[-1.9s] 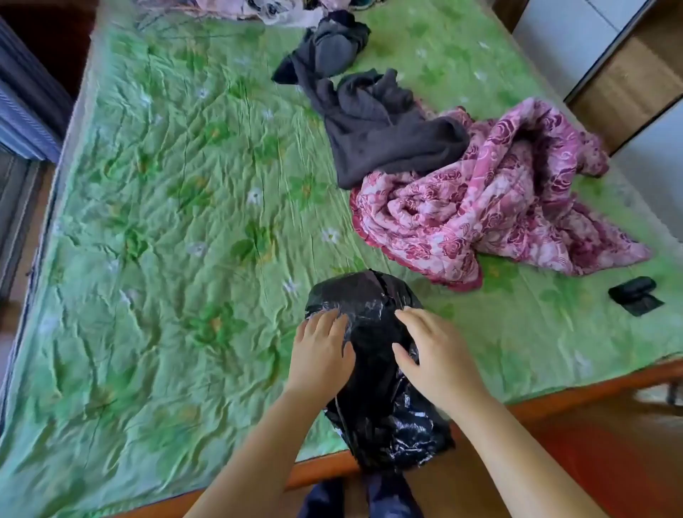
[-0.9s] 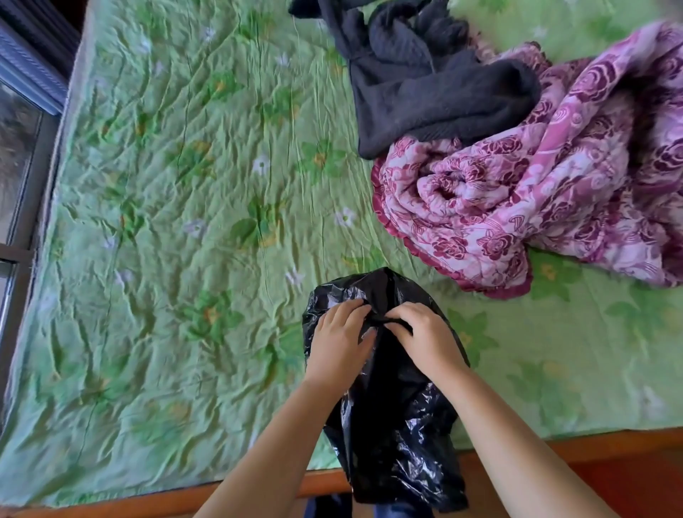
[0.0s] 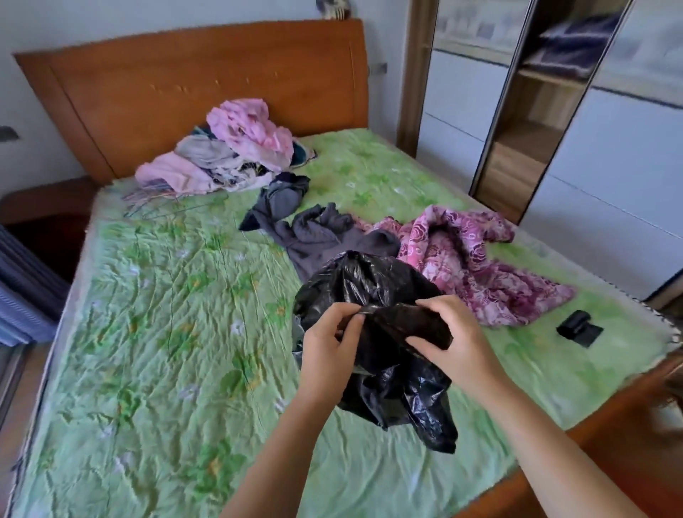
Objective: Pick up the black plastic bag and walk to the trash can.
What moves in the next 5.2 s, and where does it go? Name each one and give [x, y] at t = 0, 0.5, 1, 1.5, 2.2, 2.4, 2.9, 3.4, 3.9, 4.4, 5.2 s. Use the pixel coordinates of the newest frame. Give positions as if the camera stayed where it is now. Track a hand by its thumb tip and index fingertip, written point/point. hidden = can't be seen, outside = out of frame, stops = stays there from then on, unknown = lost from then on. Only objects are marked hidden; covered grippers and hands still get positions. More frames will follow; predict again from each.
black plastic bag: [376, 347] [428, 384] [657, 510] outside outside outside outside outside outside outside outside
left hand: [359, 315]/[372, 316] [375, 323]/[376, 306] outside outside outside outside outside outside outside outside outside
right hand: [409, 337]/[414, 305] [474, 340]/[473, 333] outside outside outside outside outside outside outside outside outside

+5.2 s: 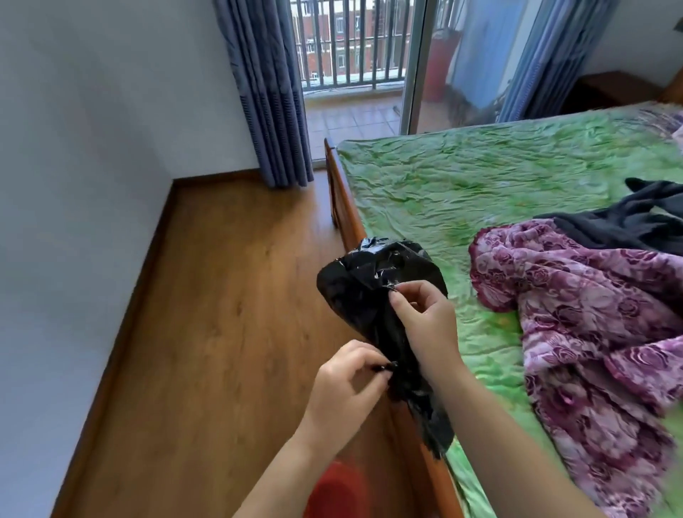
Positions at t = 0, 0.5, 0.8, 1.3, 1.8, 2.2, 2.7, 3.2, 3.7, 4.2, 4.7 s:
black plastic bag: [382, 320] [355, 373] [277, 469] outside outside outside outside outside outside outside outside
left hand: [388, 371]/[391, 366] [286, 363]/[284, 370] [240, 384]/[234, 397] [208, 425]/[213, 434] outside/[294, 515] outside [289, 513]/[271, 506] [281, 496]/[281, 502] [296, 503]/[302, 495] outside outside
right hand: [389, 291]/[391, 293] [286, 385]/[282, 348] [261, 394]/[254, 392] [244, 429]/[228, 447] [303, 454]/[304, 465] outside/[294, 517] [298, 486]/[291, 488] [289, 503]/[289, 488] [303, 496]/[298, 490] outside/[314, 515] outside

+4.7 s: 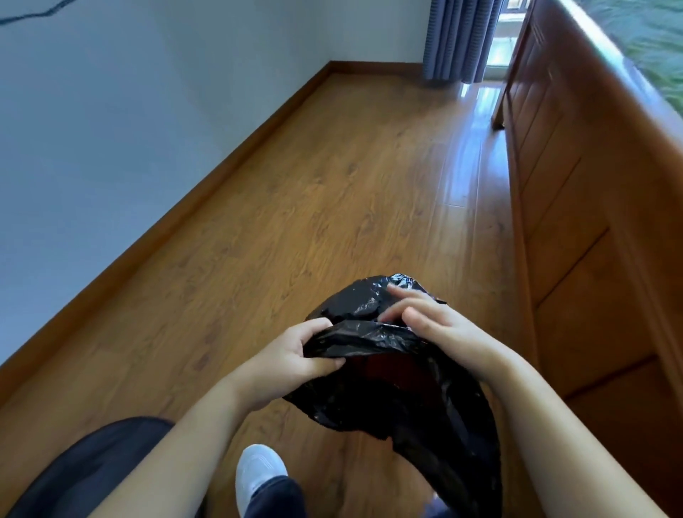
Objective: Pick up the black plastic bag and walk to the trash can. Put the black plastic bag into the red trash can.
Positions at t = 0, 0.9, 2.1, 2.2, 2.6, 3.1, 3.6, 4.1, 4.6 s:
black plastic bag: [395, 379] [399, 390] [408, 399] [410, 392] [405, 387] [397, 386] [393, 386] [381, 372] [362, 375]
left hand: [348, 358]/[352, 348] [367, 364]/[366, 361] [363, 368]/[366, 365] [366, 360]/[366, 358] [366, 325]/[368, 323] [357, 329]/[353, 331] [373, 333]/[367, 324] [334, 316]/[331, 312] [332, 315]/[335, 312]
right hand: [393, 311]/[375, 315] [371, 348]/[376, 332] [374, 354]/[379, 340] [383, 339]/[379, 332] [411, 337]/[409, 336] [393, 319]/[390, 317] [389, 317]/[389, 315] [370, 340]/[369, 305] [403, 305]/[401, 306]

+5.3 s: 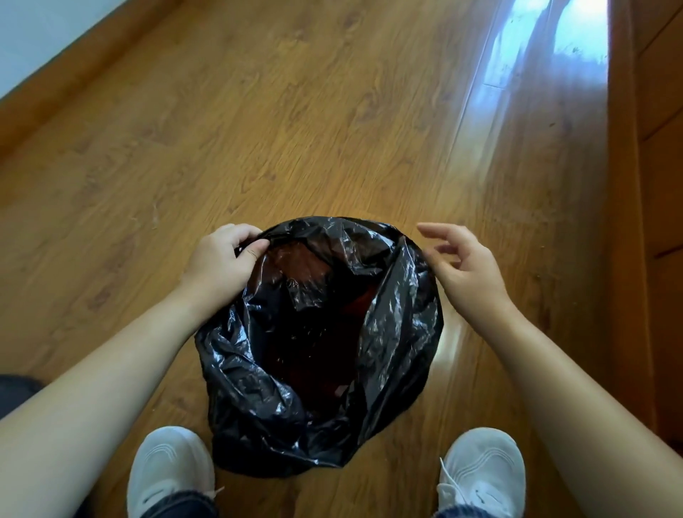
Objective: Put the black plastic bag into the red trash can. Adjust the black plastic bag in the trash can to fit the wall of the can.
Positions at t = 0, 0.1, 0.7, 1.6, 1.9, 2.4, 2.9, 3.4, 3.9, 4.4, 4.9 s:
black plastic bag: [318, 342] [316, 333] [321, 321] [326, 264] [332, 265] [323, 263] [331, 260] [367, 307] [325, 386] [311, 364] [307, 361]
red plastic trash can: [329, 318] [329, 318] [329, 318] [329, 318] [329, 318] [321, 262] [328, 260] [361, 309] [310, 384] [284, 365] [283, 364]
left hand: [263, 237]/[269, 242] [257, 235]/[262, 241] [247, 234]/[253, 242] [223, 223]/[229, 238] [266, 232]/[231, 206] [288, 337]/[300, 331] [262, 313]/[249, 320] [276, 273]/[281, 248] [268, 289]/[282, 270] [280, 260]/[321, 240] [289, 262]/[307, 232]
right hand: [420, 246]/[414, 226] [402, 245]/[394, 224] [421, 268]/[407, 249] [408, 327]/[403, 325] [400, 326]/[400, 318] [361, 331]/[366, 289] [361, 337]/[382, 313] [327, 324]/[330, 306] [329, 350]/[309, 296] [333, 356]/[323, 303] [321, 397]/[316, 343]

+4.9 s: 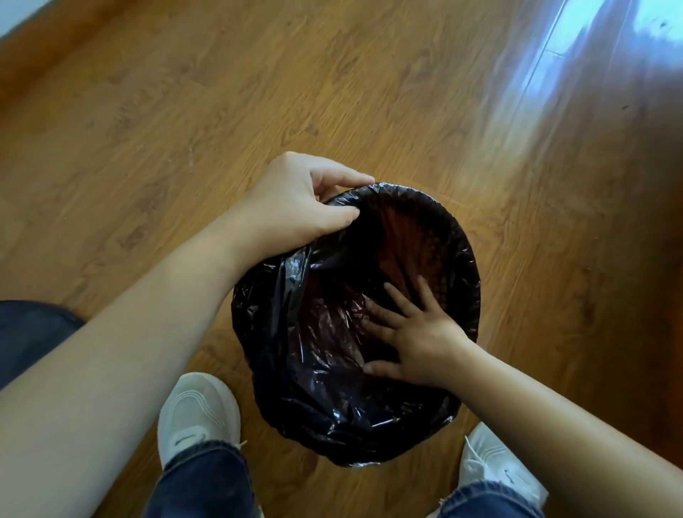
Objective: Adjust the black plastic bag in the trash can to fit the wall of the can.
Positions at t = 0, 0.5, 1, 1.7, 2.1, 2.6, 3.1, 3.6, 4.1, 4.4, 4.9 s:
black plastic bag: [356, 323] [400, 300] [415, 285] [423, 237] [421, 264] [430, 248] [423, 256] [454, 276] [442, 285] [450, 322] [440, 319]
red plastic trash can: [363, 318] [393, 301] [423, 282] [425, 237] [426, 265] [431, 248] [425, 255] [454, 276] [442, 281] [453, 314] [442, 310]
right hand: [360, 361]/[356, 308] [345, 334]/[349, 287] [350, 336]/[357, 298] [368, 272]/[382, 226] [326, 296]/[329, 258] [331, 294]/[333, 256] [337, 316]/[337, 277] [340, 279]/[351, 256] [362, 318]/[376, 261] [378, 317]/[383, 262] [381, 306]/[378, 246]

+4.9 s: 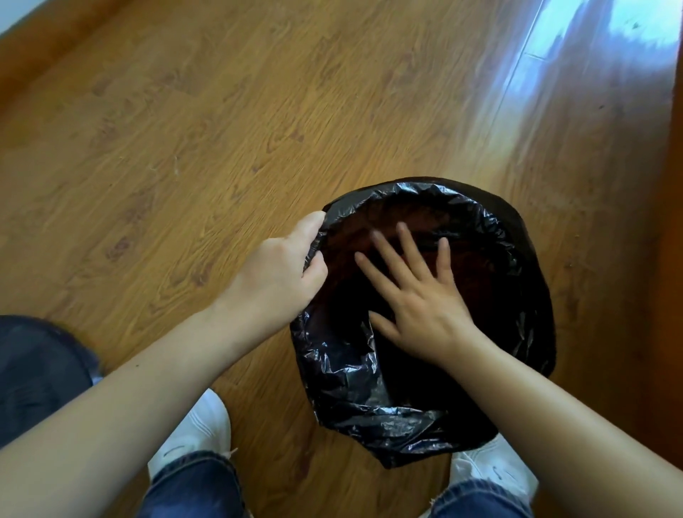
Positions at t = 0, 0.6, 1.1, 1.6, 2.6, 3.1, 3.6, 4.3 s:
black plastic bag: [423, 320] [429, 308] [414, 262] [420, 202] [406, 201] [389, 201] [384, 201] [367, 191]
red plastic trash can: [423, 312] [427, 304] [412, 258] [420, 205] [405, 203] [389, 201] [384, 201] [370, 191]
left hand: [322, 246]/[329, 205] [323, 246]/[331, 208] [302, 225]/[308, 209] [323, 194]/[301, 179] [378, 294]/[377, 265] [306, 269]/[334, 258] [349, 284]/[357, 272] [371, 279]/[375, 263]
right hand: [365, 309]/[361, 249] [322, 325]/[330, 289] [354, 288]/[360, 253] [384, 301]/[384, 264] [407, 287]/[415, 276] [404, 286]/[409, 257] [389, 285]/[400, 266] [381, 274]/[395, 259]

